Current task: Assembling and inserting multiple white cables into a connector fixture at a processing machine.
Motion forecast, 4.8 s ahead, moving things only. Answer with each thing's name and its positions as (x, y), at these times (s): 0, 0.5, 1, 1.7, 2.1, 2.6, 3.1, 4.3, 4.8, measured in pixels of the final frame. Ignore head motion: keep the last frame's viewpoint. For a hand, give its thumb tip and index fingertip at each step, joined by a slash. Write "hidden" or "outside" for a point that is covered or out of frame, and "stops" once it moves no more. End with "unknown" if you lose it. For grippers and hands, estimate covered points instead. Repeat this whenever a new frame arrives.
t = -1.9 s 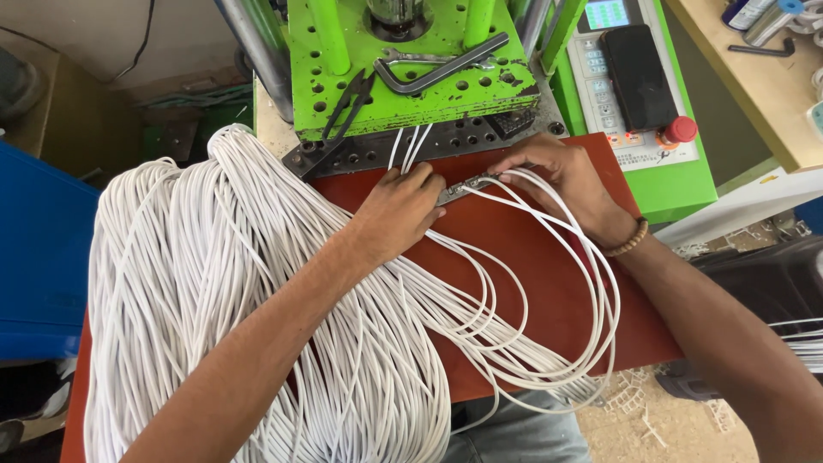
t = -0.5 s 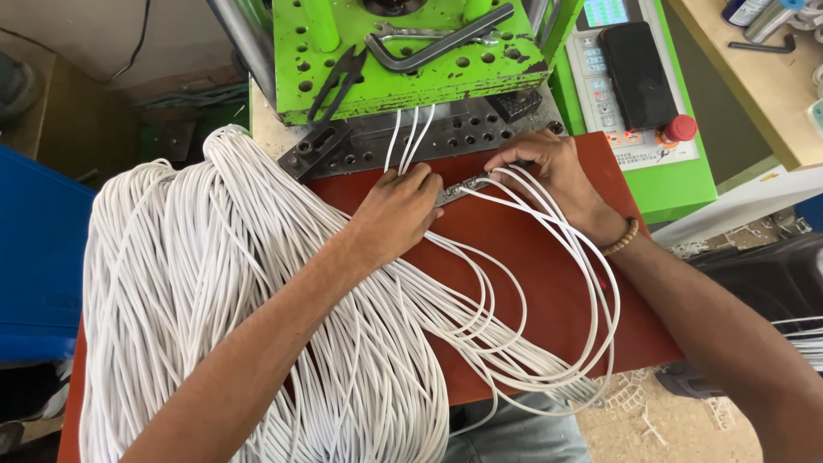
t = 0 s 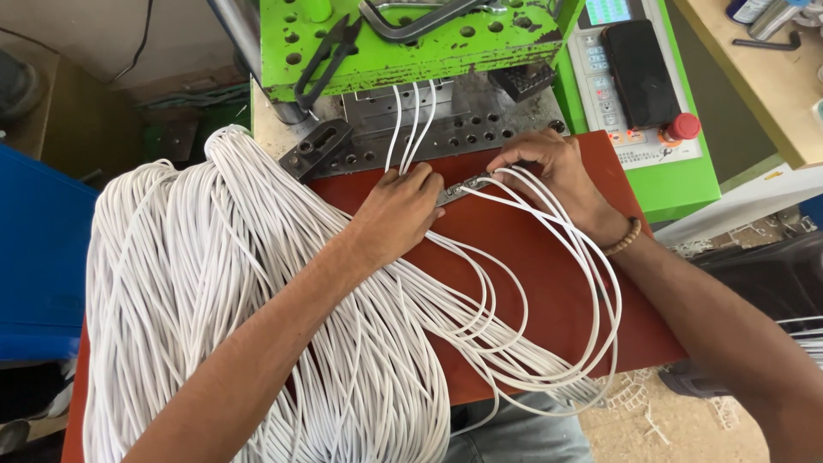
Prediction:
metal fixture bar: (463, 188) (469, 188) (472, 188) (483, 183) (483, 183) (483, 183) (483, 183) (400, 89) hidden
metal fixture bar: hidden (400, 69) (400, 69) (400, 69) (406, 82) (414, 99) (451, 176) (412, 187) (412, 187)
small bunch of white cables: (478, 273) (478, 273) (478, 273) (478, 273) (468, 250) (396, 352) hidden hidden hidden
small bunch of white cables: (595, 264) (597, 267) (598, 267) (587, 255) (587, 255) (587, 255) (587, 255) (522, 239) (497, 213)
left hand: (438, 216)/(429, 193) (436, 218)/(428, 198) (437, 219)/(429, 198) (422, 163)/(402, 128) (418, 156)/(417, 170) (361, 307)/(379, 315) unknown
right hand: (492, 180)/(494, 171) (517, 170)/(508, 157) (517, 169)/(513, 162) (508, 80)/(495, 67) (438, 58)/(431, 48) (465, 93)/(471, 92) (499, 150)/(496, 140) (462, 94)/(441, 71) (434, 78)/(427, 70)

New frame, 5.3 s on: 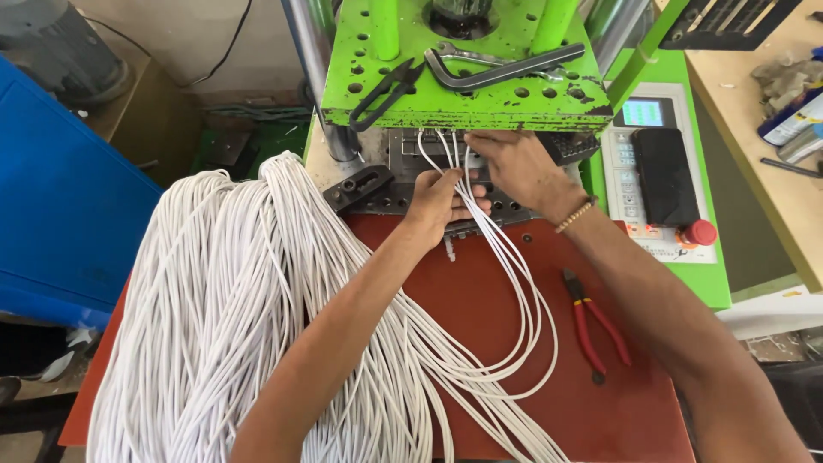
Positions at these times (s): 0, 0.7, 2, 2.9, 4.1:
small bunch of white cables: (519, 277) (530, 278) (531, 280) (534, 284) (521, 290)
left hand: (458, 170)/(475, 180) (449, 164)/(461, 172) (437, 156)/(461, 173) (434, 151)/(461, 170) (427, 150)/(451, 169)
right hand: (494, 154)/(468, 135) (488, 158)/(455, 130) (455, 155)/(438, 134) (496, 152)/(462, 125) (463, 104)/(455, 103)

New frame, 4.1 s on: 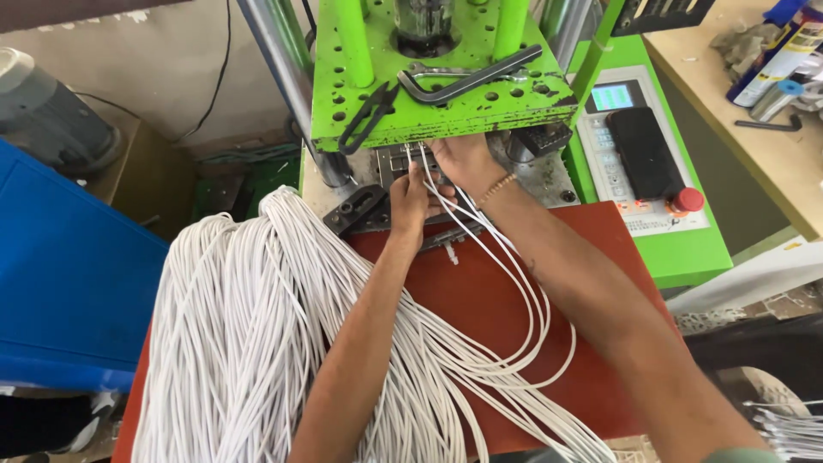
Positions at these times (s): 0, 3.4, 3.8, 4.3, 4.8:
small bunch of white cables: (527, 286) (555, 287) stops
small bunch of white cables: hidden (534, 402) (527, 419) (522, 434) (521, 435)
right hand: (442, 114)/(434, 114) (617, 426)/(604, 406) outside outside outside

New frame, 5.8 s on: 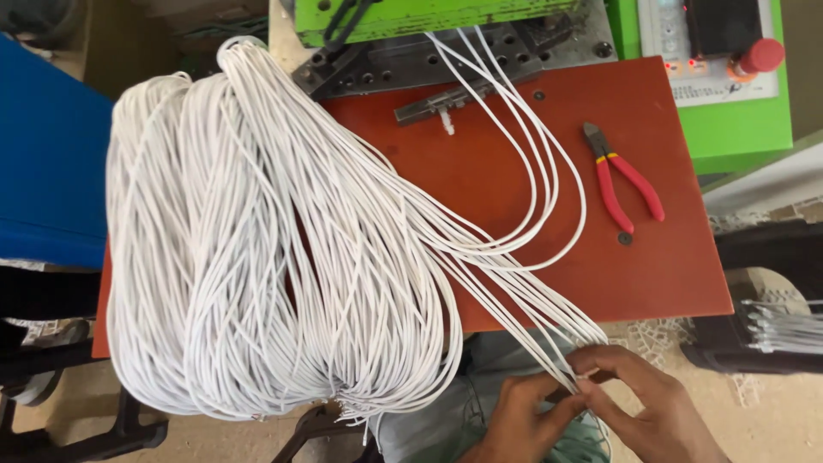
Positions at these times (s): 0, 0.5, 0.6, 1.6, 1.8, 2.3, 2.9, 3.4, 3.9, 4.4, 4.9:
metal fixture bar: (450, 99) (450, 99) (450, 99) (450, 99) (450, 99) (450, 99) (450, 99) (450, 99) (467, 95) (481, 101) (467, 103)
small bunch of white cables: (512, 324) (519, 347) (508, 348) (468, 397) (460, 404) (466, 376) (732, 208) (641, 175) (653, 189) (645, 203) (627, 203)
white plastic molding scrap: hidden hidden (646, 446) (661, 397) (634, 392) hidden hidden hidden hidden hidden hidden
left hand: (585, 396)/(587, 378) (603, 439)/(613, 449) (621, 428)/(626, 428) (628, 426)/(626, 430) (620, 403)/(630, 418) (591, 336)/(605, 360) (579, 137)/(581, 115) (551, 130)/(523, 132) (433, 129)/(451, 78) (467, 123)/(477, 111) (469, 125)/(476, 111)
right hand: (581, 389)/(578, 367) (654, 392)/(651, 357) (661, 430)/(638, 398) (684, 413)/(664, 381) (648, 405)/(624, 361) (658, 325)/(621, 272) (637, 114)/(634, 82) (569, 82)/(572, 74) (563, 100)/(566, 83) (521, 108)/(524, 90) (497, 107)/(497, 93)

